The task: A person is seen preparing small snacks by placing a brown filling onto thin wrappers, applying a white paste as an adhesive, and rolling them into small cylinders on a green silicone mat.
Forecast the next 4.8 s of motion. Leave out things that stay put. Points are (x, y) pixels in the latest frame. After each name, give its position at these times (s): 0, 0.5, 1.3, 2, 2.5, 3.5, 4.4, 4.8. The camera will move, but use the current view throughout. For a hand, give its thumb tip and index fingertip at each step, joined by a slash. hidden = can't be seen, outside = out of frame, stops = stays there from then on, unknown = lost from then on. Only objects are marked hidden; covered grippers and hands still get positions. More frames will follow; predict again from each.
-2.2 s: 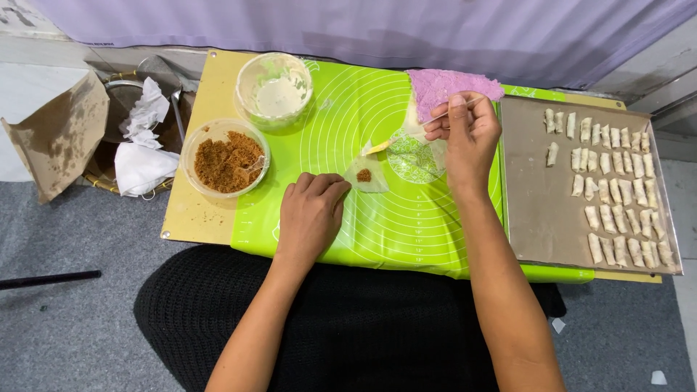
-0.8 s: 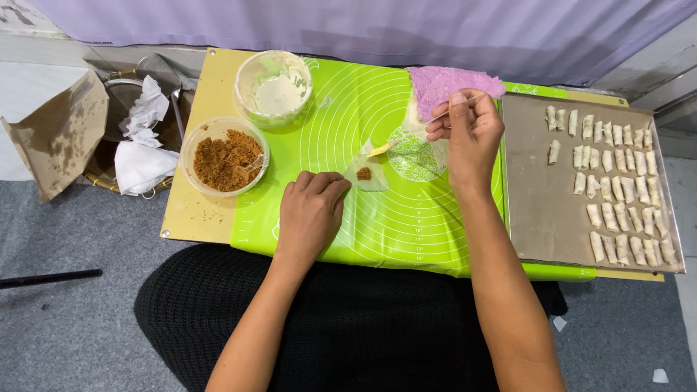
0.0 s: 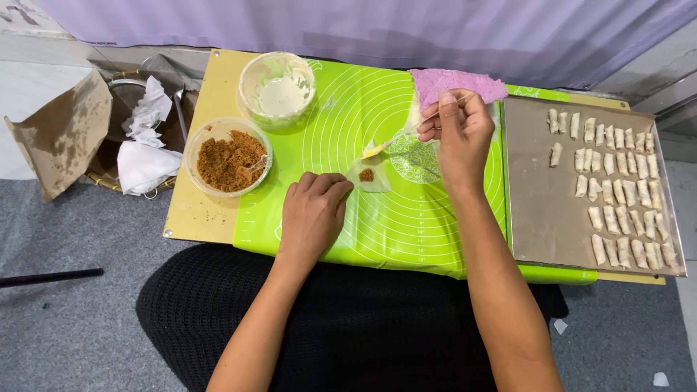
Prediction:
pastry brush with yellow bristles and clear handle: (412, 127) (412, 125) (424, 130) (423, 131) (353, 79) (322, 91) stops
left hand: (343, 191)/(350, 188) (342, 191)/(350, 188) (342, 191)/(350, 187) (341, 191)/(350, 187) (342, 193)/(349, 189) (340, 192)/(350, 188) (340, 190)/(349, 184) (345, 185)/(336, 177)
right hand: (449, 95)/(442, 98) (450, 91)/(443, 96) (466, 95)/(457, 99) (465, 93)/(458, 96) (383, 67)/(384, 62) (397, 115)/(404, 100) (369, 199)/(363, 193) (369, 198)/(363, 193)

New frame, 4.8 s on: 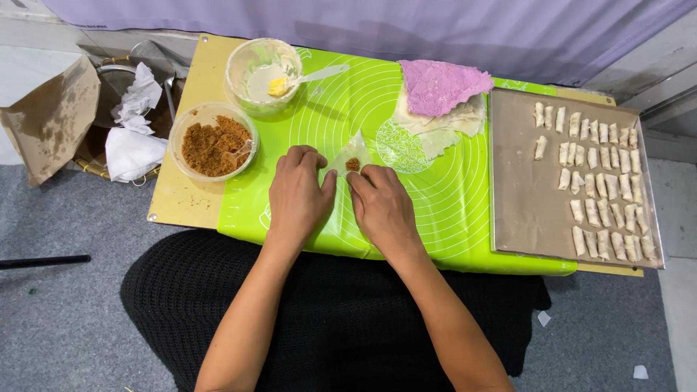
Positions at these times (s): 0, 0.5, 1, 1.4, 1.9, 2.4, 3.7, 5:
left hand: (331, 174)/(322, 166) (331, 175)/(325, 170) (335, 174)/(333, 167) (341, 175)/(344, 168) (348, 179)/(346, 169) (343, 174)/(346, 168) (348, 174)/(352, 169) (350, 166)/(352, 159)

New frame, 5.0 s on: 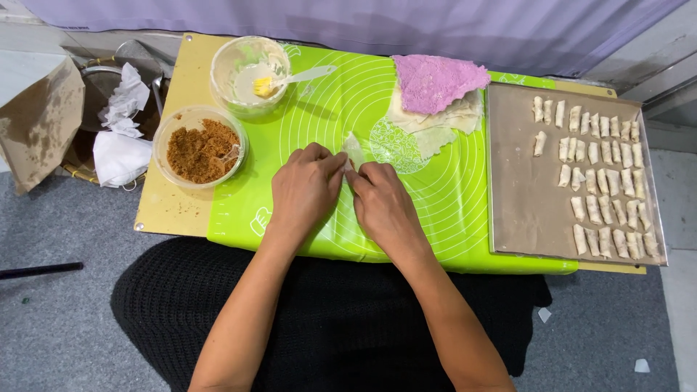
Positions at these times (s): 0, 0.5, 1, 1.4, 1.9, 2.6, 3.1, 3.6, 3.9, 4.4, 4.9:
right hand: (358, 190)/(346, 180) (367, 185)/(359, 173) (365, 187)/(349, 175) (364, 181)/(353, 175) (370, 177)/(374, 171) (372, 176)/(374, 177) (367, 172)/(358, 164) (362, 181)/(359, 167) stops

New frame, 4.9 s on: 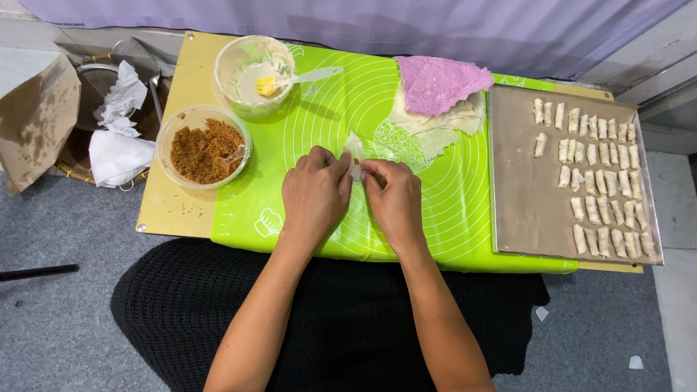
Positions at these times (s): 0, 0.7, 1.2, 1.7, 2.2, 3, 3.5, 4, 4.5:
left hand: (345, 171)/(347, 157) (348, 171)/(349, 157) (347, 173)/(347, 156) (347, 173)/(347, 156) (346, 172)/(347, 156) (348, 173)/(347, 156) (348, 173)/(347, 156) (348, 172)/(348, 156) (350, 173)/(353, 170)

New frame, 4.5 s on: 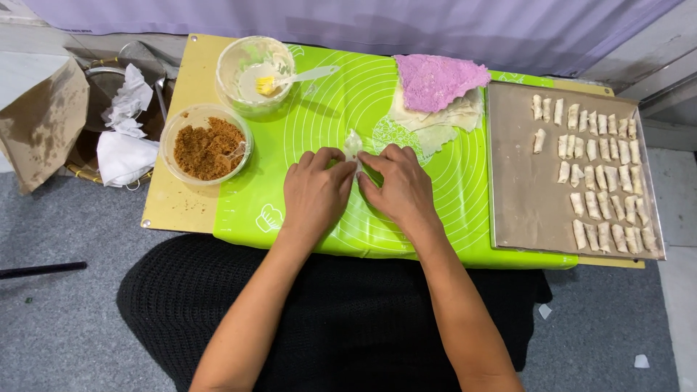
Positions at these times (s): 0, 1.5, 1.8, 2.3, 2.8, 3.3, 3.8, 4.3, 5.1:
left hand: (350, 171)/(353, 168) (338, 179)/(352, 172) (347, 172)/(349, 170) (349, 170)/(348, 168) (345, 164)/(345, 171) stops
right hand: (359, 176)/(361, 160) (355, 174)/(358, 173) (356, 173)/(361, 174) (359, 172)/(360, 174) (356, 169)/(359, 169) (359, 172)/(357, 172) (358, 167)/(356, 167) (359, 166)/(359, 165) (360, 160)/(360, 167)

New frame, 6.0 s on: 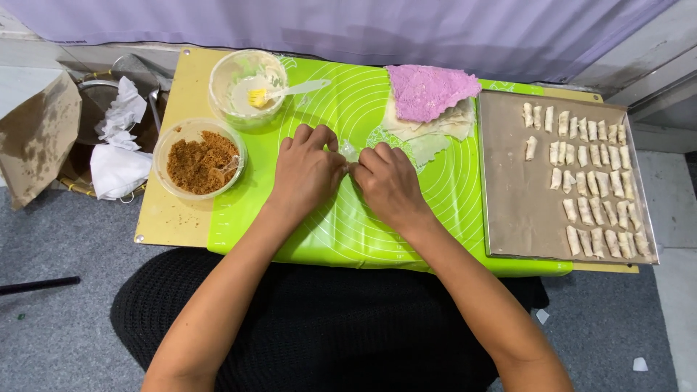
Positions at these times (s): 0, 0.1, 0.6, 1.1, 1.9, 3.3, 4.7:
right hand: (354, 166)/(359, 174) (353, 164)/(359, 171) (353, 167)/(355, 167) (352, 164)/(353, 163) (357, 157)/(356, 165) (356, 162)/(359, 173) (349, 156)/(348, 155)

